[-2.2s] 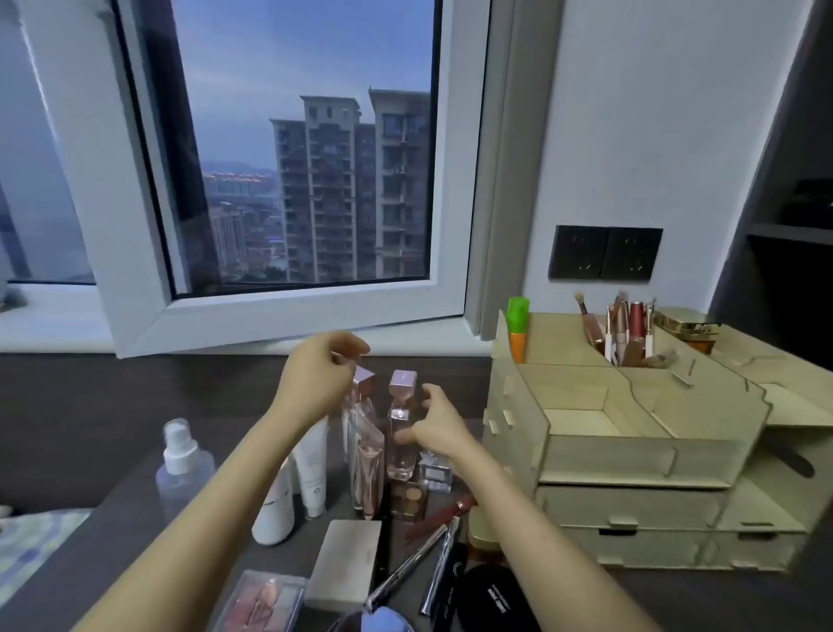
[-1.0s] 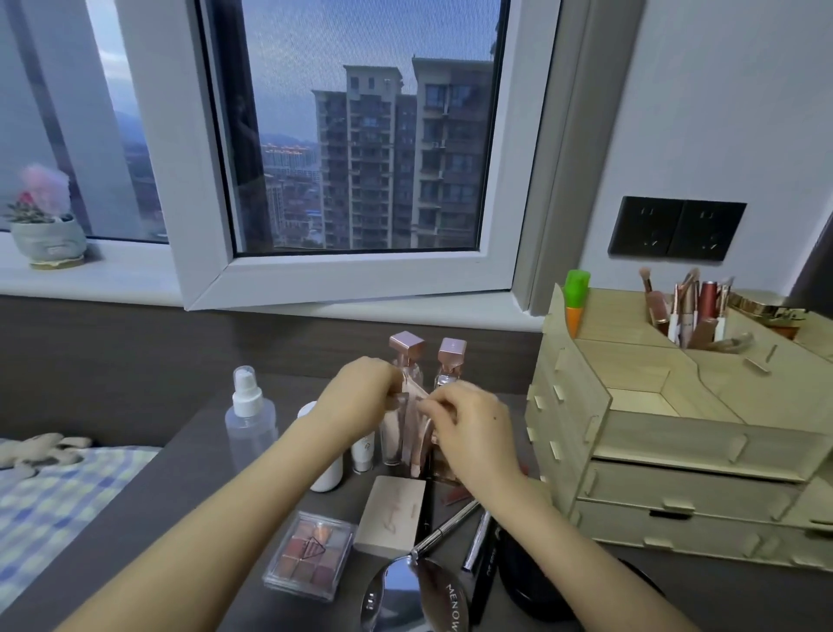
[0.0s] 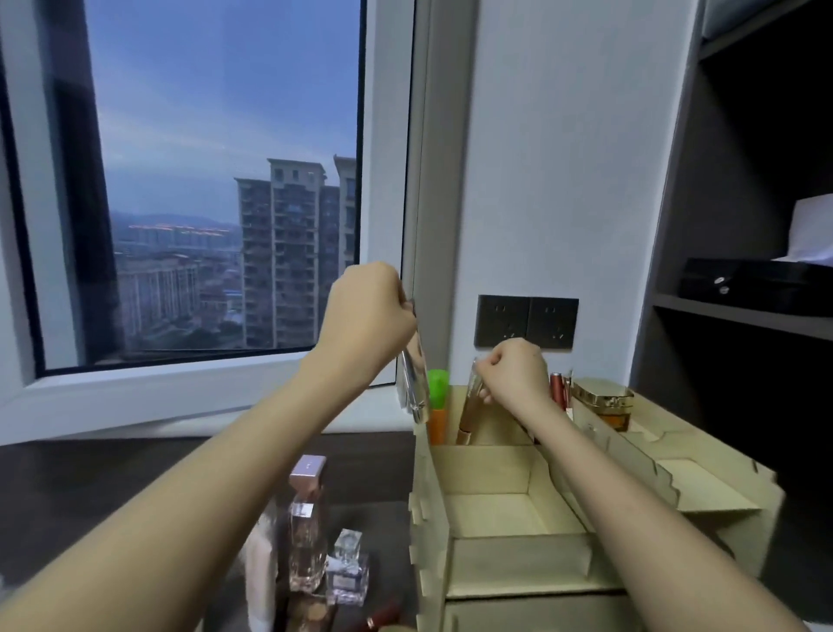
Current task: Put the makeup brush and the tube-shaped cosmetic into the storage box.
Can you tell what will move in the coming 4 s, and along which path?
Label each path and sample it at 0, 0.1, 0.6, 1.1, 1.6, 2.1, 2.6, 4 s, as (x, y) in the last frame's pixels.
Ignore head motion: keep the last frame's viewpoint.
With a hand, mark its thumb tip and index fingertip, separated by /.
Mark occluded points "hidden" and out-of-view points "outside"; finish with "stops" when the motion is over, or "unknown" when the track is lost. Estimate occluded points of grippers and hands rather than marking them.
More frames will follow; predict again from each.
rose-gold metallic tube: (472, 404) (461, 407) (450, 402) stops
silver metallic tube: (411, 371) (405, 367) (421, 361) (484, 389) (469, 402) (468, 400) (469, 403) hidden
pale pink tube with white cap: (262, 573) (262, 573) (262, 573) (262, 573) (262, 573) (262, 573) (262, 573) (420, 465)
slim white tube: (164, 616) (164, 616) (164, 616) (164, 616) (164, 616) (164, 616) (164, 616) (185, 562)
left hand: (402, 295)/(393, 309) (393, 293)/(385, 306) (404, 292)/(406, 300) (490, 335)/(487, 339) (419, 356)/(425, 359) (399, 349)/(404, 356) (375, 344)/(382, 349) (181, 508)/(177, 521)
right hand: (485, 359)/(482, 387) (474, 366)/(471, 388) (459, 340)/(462, 335) (477, 372)/(481, 368) (458, 403)/(474, 408) (465, 401)/(470, 417) (453, 411)/(478, 419) (431, 454)/(426, 456)

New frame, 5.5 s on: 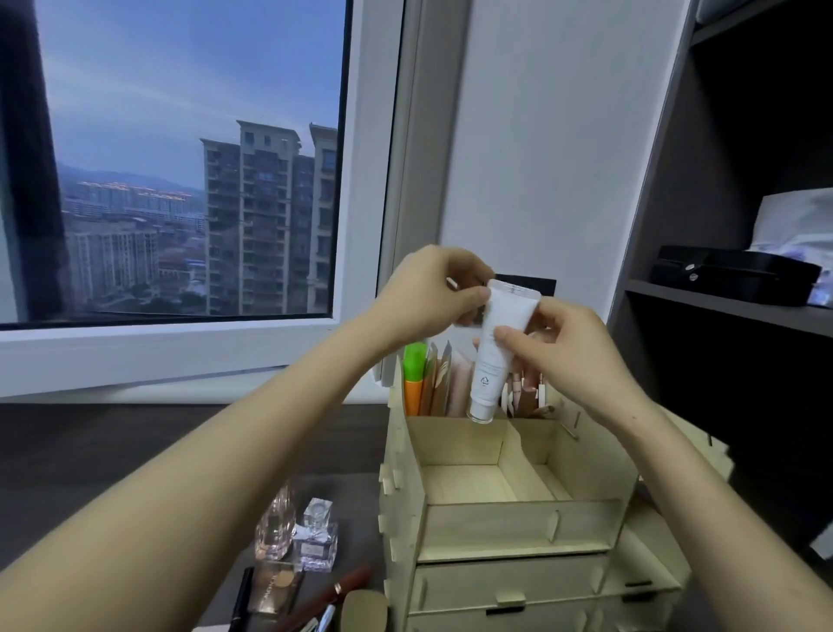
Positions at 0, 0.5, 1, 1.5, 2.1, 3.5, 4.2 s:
slim white tube: (498, 348) (480, 371) (473, 376) (476, 372) stops
white tube with orange stripe: (139, 570) (139, 570) (139, 570) (139, 570) (139, 570) (454, 368) (423, 388)
left hand: (486, 287)/(492, 276) (428, 394)/(461, 388) (439, 401)/(465, 393) (340, 379)/(386, 368) (48, 495)/(109, 478) (397, 392)/(409, 383) (363, 407)/(376, 406)
right hand: (499, 327)/(501, 321) (482, 355)/(492, 362) (469, 368)/(482, 373) (441, 371)/(437, 368) (137, 597)/(180, 572) (482, 347)/(471, 353) (435, 366)/(428, 370)

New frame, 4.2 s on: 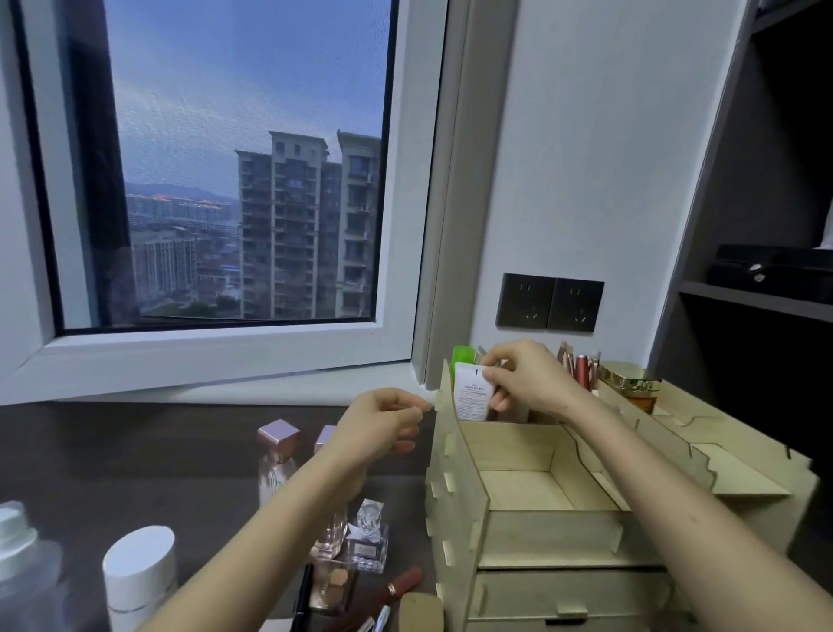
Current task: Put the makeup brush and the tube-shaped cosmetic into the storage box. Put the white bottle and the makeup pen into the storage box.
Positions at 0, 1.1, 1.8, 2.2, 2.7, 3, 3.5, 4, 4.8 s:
white bottle with silver band: (141, 580) (141, 580) (141, 587) (198, 547) (480, 408) (578, 374) (553, 378) (537, 381) (526, 387)
left hand: (417, 411)/(430, 409) (249, 438)/(270, 443) (143, 600)/(115, 553) (158, 603)/(169, 527) (347, 444)/(392, 431) (470, 374)/(477, 371) (510, 364)/(514, 360) (502, 367)/(512, 354) (501, 365)/(506, 339)
right hand: (485, 369)/(478, 373) (325, 523)/(312, 536) (164, 631)/(210, 533) (157, 585)/(207, 526) (451, 430)/(512, 362) (560, 380)/(606, 338) (538, 382)/(572, 344) (519, 382)/(546, 345) (512, 389)/(533, 360)

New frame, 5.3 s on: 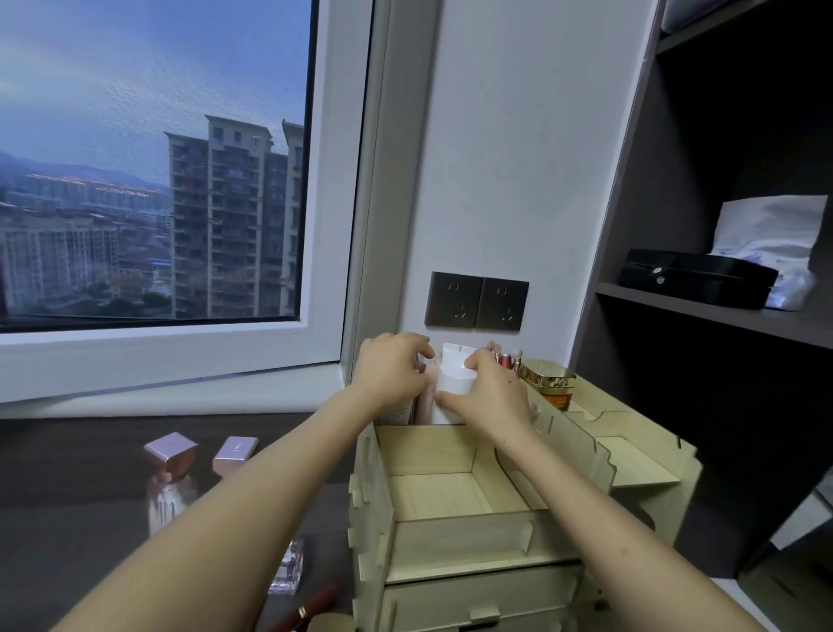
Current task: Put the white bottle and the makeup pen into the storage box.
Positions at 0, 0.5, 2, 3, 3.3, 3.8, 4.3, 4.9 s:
white bottle with silver band: (454, 392) (488, 353) (518, 442) stops
short silver makeup pen: outside outside outside outside outside (469, 419) (500, 372) hidden
long silver makeup pen: outside outside outside outside outside outside (311, 475) (470, 384)
left hand: (421, 367)/(433, 351) (437, 331)/(448, 317) (445, 325)/(451, 313) outside outside outside (315, 479)/(313, 495) (478, 388)/(478, 391)
right hand: (438, 386)/(465, 363) (482, 333)/(510, 312) (480, 368)/(476, 362) outside outside (482, 415)/(470, 406) (482, 366)/(496, 374) (458, 324)/(449, 334)

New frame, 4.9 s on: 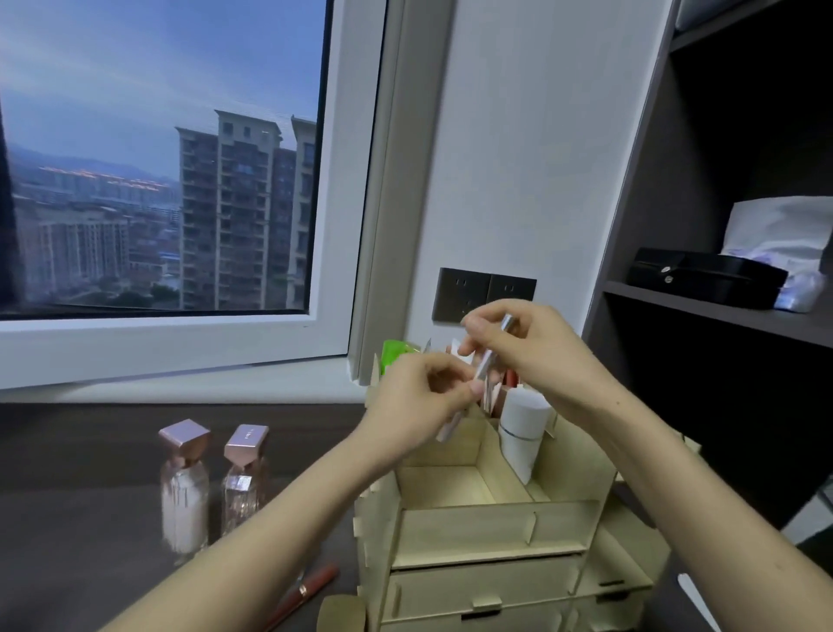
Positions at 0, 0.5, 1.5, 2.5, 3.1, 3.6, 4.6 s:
long silver makeup pen: (476, 378) (527, 361) hidden hidden hidden hidden hidden
black makeup pen with white lettering: outside outside outside (399, 511) (510, 375) (505, 387) (513, 374)
reddish-brown makeup pen: (299, 596) (299, 596) (299, 596) (299, 596) (299, 596) (299, 596) (282, 599)
left hand: (485, 381)/(484, 385) (432, 350)/(445, 351) outside (346, 520)/(352, 541) (279, 510)/(291, 511) (232, 560)/(230, 574) (259, 616)/outside
right hand: (466, 318)/(457, 328) (533, 307)/(525, 319) (397, 526)/(408, 540) (414, 512)/(412, 511) (503, 335)/(522, 356) (500, 337)/(517, 356) (511, 319)/(522, 329)

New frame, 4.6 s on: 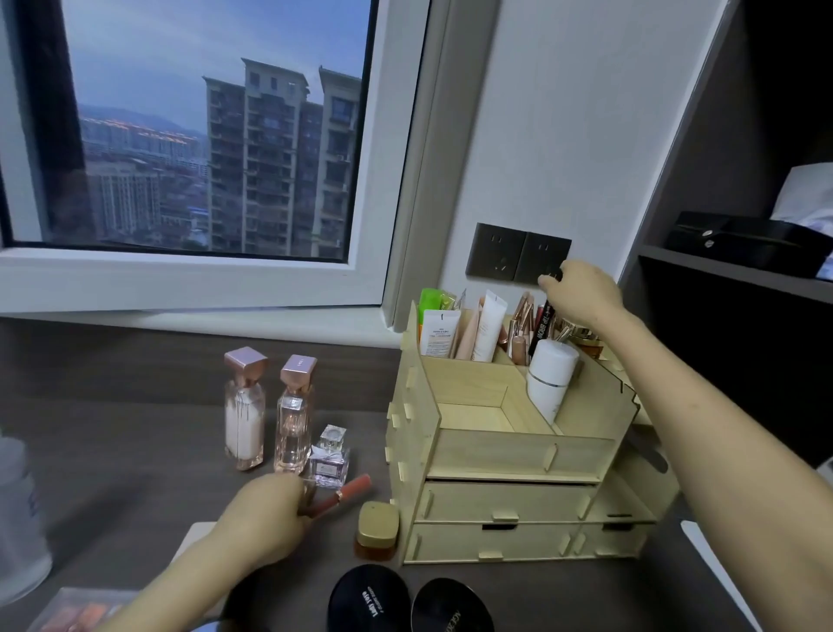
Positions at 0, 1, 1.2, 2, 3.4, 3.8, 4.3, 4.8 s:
reddish-brown makeup pen: (328, 500) (418, 332) (480, 308) (572, 308) (550, 335) stops
slim black makeup pencil: (244, 574) (244, 574) (244, 574) (244, 574) (244, 574) (229, 567) (229, 546) (390, 473)
left hand: (310, 509)/(299, 520) (416, 347)/(414, 353) (476, 331)/(473, 338) (423, 322)/(435, 317) (242, 438)/(261, 438) (230, 472)/(249, 472) (243, 483)/(235, 496) (397, 372)/(398, 354)
right hand: (545, 274)/(555, 285) (540, 270)/(543, 309) (505, 262)/(492, 258) (564, 292)/(577, 278) (248, 526)/(270, 539) (244, 529)/(265, 507) (256, 543)/(270, 533) (368, 416)/(376, 417)

